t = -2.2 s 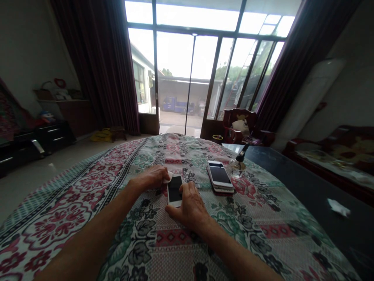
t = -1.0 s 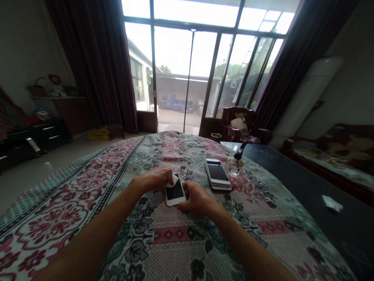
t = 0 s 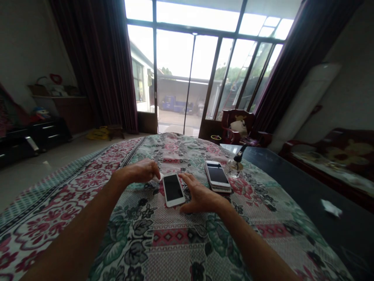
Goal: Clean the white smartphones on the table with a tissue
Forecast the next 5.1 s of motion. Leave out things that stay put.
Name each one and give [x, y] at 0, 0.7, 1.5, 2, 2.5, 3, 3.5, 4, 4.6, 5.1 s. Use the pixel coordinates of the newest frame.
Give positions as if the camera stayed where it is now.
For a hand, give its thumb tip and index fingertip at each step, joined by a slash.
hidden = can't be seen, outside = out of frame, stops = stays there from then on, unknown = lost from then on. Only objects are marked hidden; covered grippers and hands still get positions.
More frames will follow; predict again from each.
folded white tissue: [158, 177] [158, 177] [168, 183] [173, 185] [174, 186] [170, 181] [172, 183] [165, 186] [163, 194] [168, 193]
left hand: [150, 175]/[160, 181] [153, 174]/[162, 178] [163, 185]/[164, 193] [171, 191]/[174, 196] [171, 197]/[174, 199] [169, 193]/[174, 194] [171, 195]/[173, 193] [163, 190]/[164, 198] [157, 195]/[160, 208] [162, 196]/[166, 207]
right hand: [183, 212]/[177, 175] [172, 211]/[173, 171] stops

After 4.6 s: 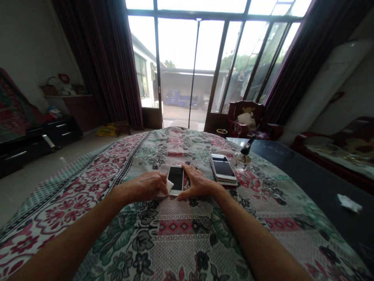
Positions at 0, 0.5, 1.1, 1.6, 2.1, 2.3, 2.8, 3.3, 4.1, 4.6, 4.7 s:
folded white tissue: [167, 187] [172, 186] [180, 181] [177, 178] [168, 170] [176, 175] [166, 169] [173, 172] [170, 167] [176, 169] [172, 166]
left hand: [162, 188]/[164, 200] [166, 189]/[171, 200] [178, 188]/[182, 193] [173, 188]/[178, 191] [162, 176]/[171, 180] [173, 186]/[179, 188] [162, 175]/[169, 178] [166, 177]/[175, 180] [163, 174]/[173, 175] [172, 176]/[179, 178] [169, 171]/[176, 173]

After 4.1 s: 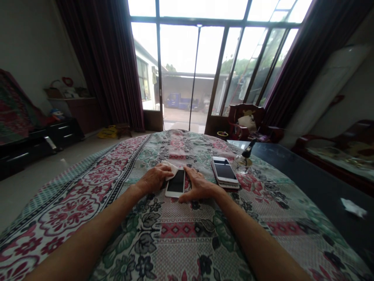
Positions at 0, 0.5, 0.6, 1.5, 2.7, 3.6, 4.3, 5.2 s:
folded white tissue: [172, 169] [177, 171] [174, 168] [172, 167] [173, 166] [171, 170] [172, 173] [178, 176]
left hand: [165, 176]/[175, 178] [174, 179]/[181, 181] [171, 174]/[178, 176] [170, 173]/[176, 174] [172, 172]/[178, 171] [167, 174]/[171, 179] [167, 178]/[169, 183] [173, 183]/[175, 186]

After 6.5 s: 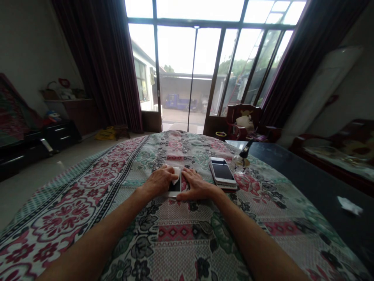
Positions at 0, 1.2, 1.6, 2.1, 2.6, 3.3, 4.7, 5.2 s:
folded white tissue: [175, 174] [170, 174] [174, 184] [166, 185] [169, 188] [172, 188] [168, 180] [177, 187]
left hand: [172, 180]/[176, 183] [167, 179]/[175, 181] [173, 189]/[177, 193] [160, 189]/[166, 197] [163, 191]/[168, 200] [167, 193]/[171, 201] [164, 186]/[170, 190] [175, 196]/[179, 200]

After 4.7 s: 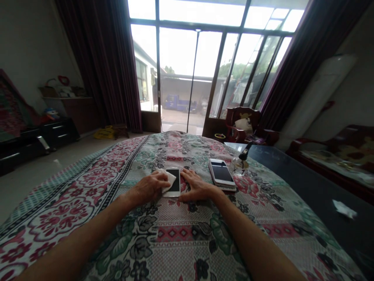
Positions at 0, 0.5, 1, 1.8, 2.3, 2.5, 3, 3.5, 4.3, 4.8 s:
folded white tissue: [168, 180] [177, 187] [164, 176] [170, 179] [163, 173] [168, 174] [169, 173] [172, 177] [172, 175] [163, 169]
left hand: [164, 186]/[170, 190] [174, 196]/[179, 200] [162, 183]/[169, 185] [167, 187]/[173, 188] [158, 178]/[168, 178] [166, 180]/[172, 183] [164, 177]/[172, 179] [170, 185]/[175, 186] [169, 183]/[175, 182] [161, 174]/[168, 175]

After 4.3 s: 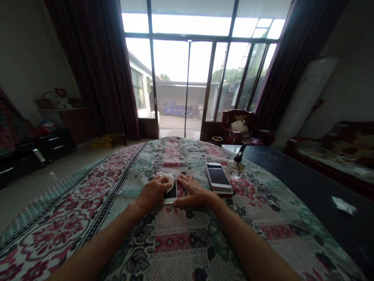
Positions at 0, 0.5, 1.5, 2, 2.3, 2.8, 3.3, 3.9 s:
folded white tissue: [169, 182] [160, 176] [169, 180] [167, 177] [167, 173] [171, 180] [173, 174] [167, 177]
left hand: [166, 189]/[172, 189] [158, 182]/[165, 181] [167, 188]/[172, 187] [164, 181]/[172, 182] [164, 177]/[171, 177] [169, 185]/[174, 187] [171, 178]/[176, 179] [165, 181]/[169, 182]

